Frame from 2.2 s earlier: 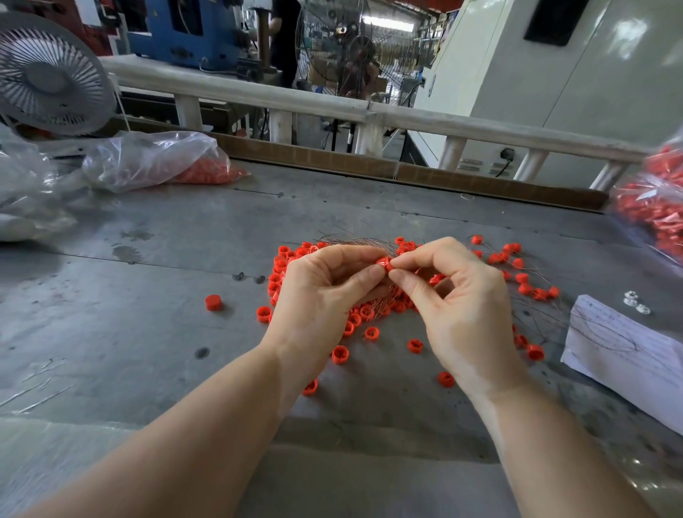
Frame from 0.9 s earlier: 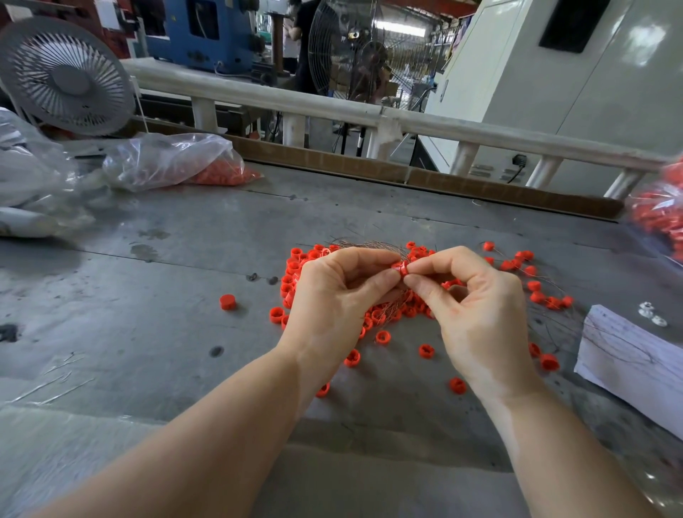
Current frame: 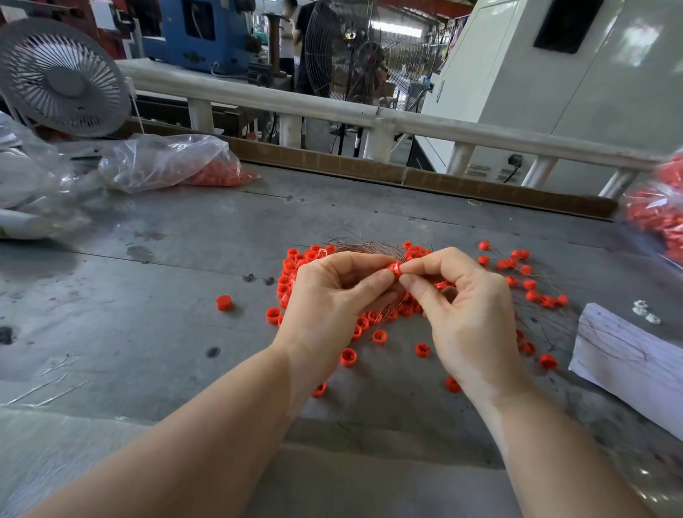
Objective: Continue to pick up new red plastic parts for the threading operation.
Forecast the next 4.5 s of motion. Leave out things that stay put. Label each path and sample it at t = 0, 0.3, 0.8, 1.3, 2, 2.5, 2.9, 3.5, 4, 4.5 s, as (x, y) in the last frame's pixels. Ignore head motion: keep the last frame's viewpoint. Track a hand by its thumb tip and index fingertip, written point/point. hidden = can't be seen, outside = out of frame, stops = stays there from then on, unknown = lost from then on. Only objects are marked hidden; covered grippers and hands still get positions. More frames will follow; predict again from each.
left hand: (395, 275)/(400, 263) (396, 274)/(401, 258) (399, 269)/(404, 254) (399, 273)/(409, 258) (395, 276)/(404, 263) (397, 275)/(403, 263) (392, 271)/(403, 256) (394, 271)/(403, 258) (399, 281)/(402, 270) (384, 277)/(412, 273)

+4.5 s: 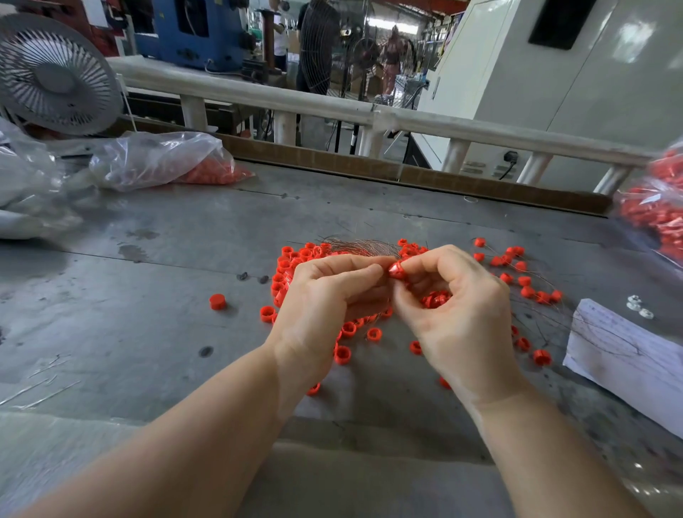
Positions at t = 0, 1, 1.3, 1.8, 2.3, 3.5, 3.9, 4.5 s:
small red plastic seal cap: (397, 271) (381, 262) (386, 262) (388, 264) (391, 260) (397, 259) (390, 259) (396, 266)
left hand: (378, 274)/(405, 270) (379, 267)/(390, 255) (385, 265)/(402, 255) (393, 267)/(411, 261) (392, 268)/(410, 260) (402, 266)/(406, 245) (395, 262)/(399, 256) (397, 270)/(400, 271)
right hand: (397, 278)/(398, 273) (401, 262)/(397, 259) (376, 265)/(375, 247) (376, 268)/(377, 253) (388, 259)/(372, 256) (407, 255)/(393, 255) (378, 272)/(387, 254) (387, 274)/(397, 264)

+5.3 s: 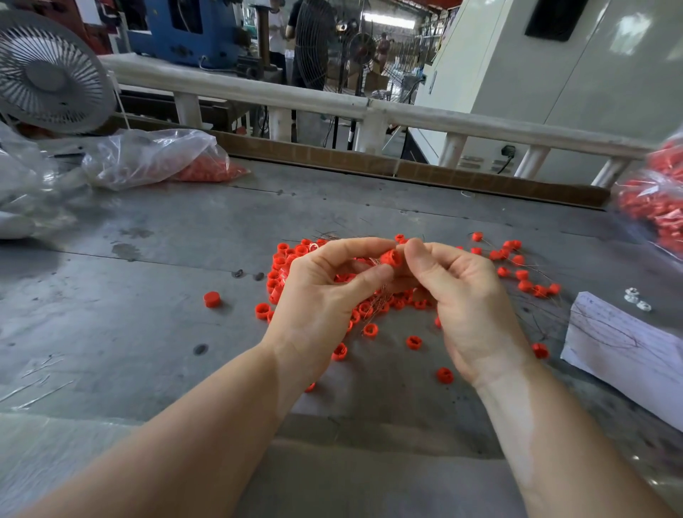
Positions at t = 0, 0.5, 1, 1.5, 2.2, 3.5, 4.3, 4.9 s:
small red plastic seal cap: (392, 258) (388, 261) hidden hidden (405, 278) (391, 256) (391, 254) (390, 260)
left hand: (395, 269)/(397, 246) (404, 267)/(401, 253) (412, 278)/(404, 259) (401, 274)/(407, 259) (381, 268)/(384, 268) (389, 266)/(401, 245) (391, 266)/(398, 250) (396, 268)/(405, 254)
right hand: (401, 244)/(380, 261) (391, 262)/(388, 261) (399, 270)/(390, 271) (393, 260)/(392, 261) (376, 278)/(382, 269) (386, 265)/(389, 255) (388, 263)/(388, 258) (388, 263)/(383, 265)

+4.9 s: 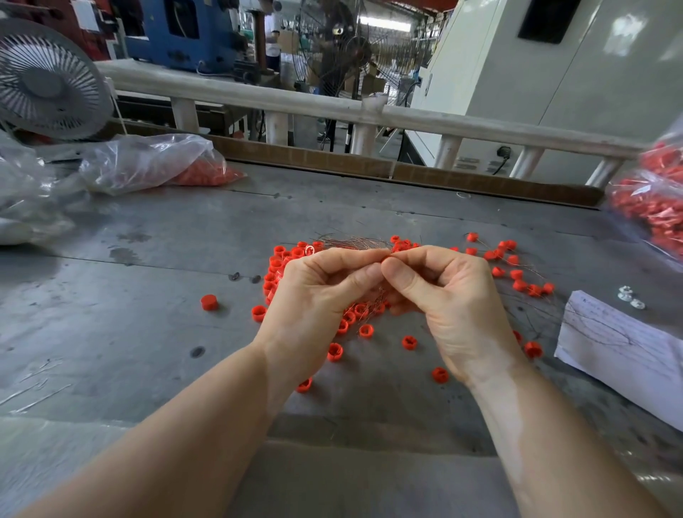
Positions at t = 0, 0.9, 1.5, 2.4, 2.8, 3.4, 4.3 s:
small red plastic seal cap: (383, 262) (405, 267) (398, 262) (379, 258) (383, 266) (380, 254) (375, 247)
left hand: (388, 269)/(398, 255) (406, 283)/(411, 259) (408, 272)/(409, 245) (393, 268)/(389, 237) (398, 279)/(400, 256) (383, 267)/(379, 241) (375, 259)/(377, 240)
right hand: (380, 264)/(376, 266) (405, 248)/(401, 277) (412, 236)/(389, 283) (390, 264)/(383, 255) (389, 269)/(390, 269) (384, 259)/(384, 250) (393, 256)/(388, 248)

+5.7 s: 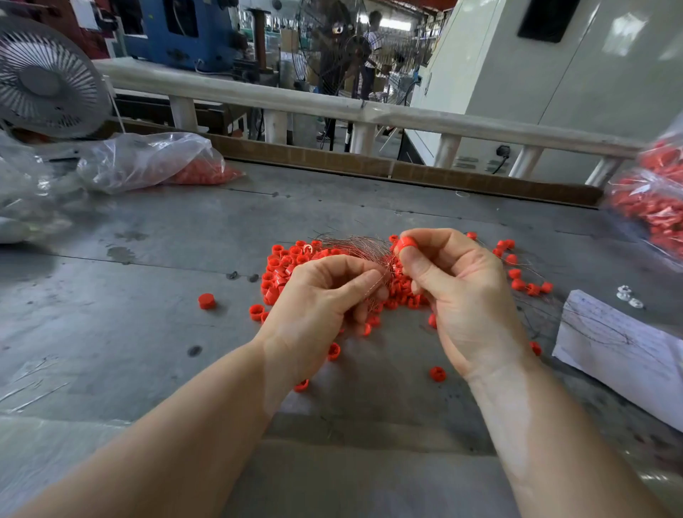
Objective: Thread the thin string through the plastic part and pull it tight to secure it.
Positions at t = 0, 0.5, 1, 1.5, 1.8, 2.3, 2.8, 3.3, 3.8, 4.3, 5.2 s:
small red plastic seal cap: (404, 247) (426, 238) (423, 249) (417, 252) (414, 253) (410, 255) (398, 259) (389, 254) (391, 256) (393, 257) (391, 244)
left hand: (377, 273)/(386, 282) (385, 273)/(384, 284) (394, 287)/(393, 298) (407, 305)/(401, 311) (407, 299)/(405, 306) (415, 281)/(421, 262) (401, 274)/(403, 245) (404, 260)/(398, 246) (405, 265)/(410, 255) (406, 264)/(411, 250) (390, 246)/(394, 244)
right hand: (398, 250)/(400, 239) (425, 245)/(416, 231) (424, 236)/(401, 242) (413, 247)/(411, 238) (407, 251)/(403, 240) (403, 244)/(393, 229) (396, 256)/(388, 241) (395, 261)/(394, 242) (394, 249)/(372, 246) (409, 232)/(366, 244) (395, 261)/(388, 238)

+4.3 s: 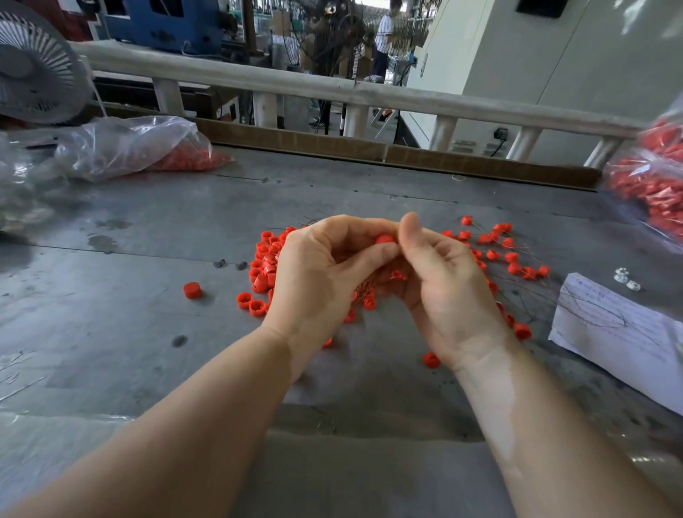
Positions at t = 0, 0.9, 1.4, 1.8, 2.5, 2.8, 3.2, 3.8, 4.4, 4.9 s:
small red plastic seal cap: (385, 240) (383, 226) (391, 224) (394, 221) (384, 226) (385, 227) (390, 227) (392, 231) (375, 225) (320, 208)
thin twisted wire string: hidden (370, 272) (366, 284) (417, 289) (396, 253) (401, 230) hidden hidden (384, 235) (367, 226)
left hand: (399, 247)/(403, 233) (381, 228)/(386, 226) (377, 235)/(400, 227) (383, 234)/(403, 228) (383, 240)/(403, 220) (385, 243)/(398, 222) (396, 244)/(397, 229) (394, 243)/(400, 223) (375, 227)/(384, 234) (316, 200)/(324, 210)
right hand: (401, 213)/(357, 227) (387, 244)/(379, 220) (387, 227)/(386, 207) (394, 226)/(384, 206) (387, 232)/(381, 206) (388, 237)/(379, 208) (392, 232)/(384, 222) (401, 226)/(383, 239) (384, 240)/(381, 250) (413, 237)/(409, 247)

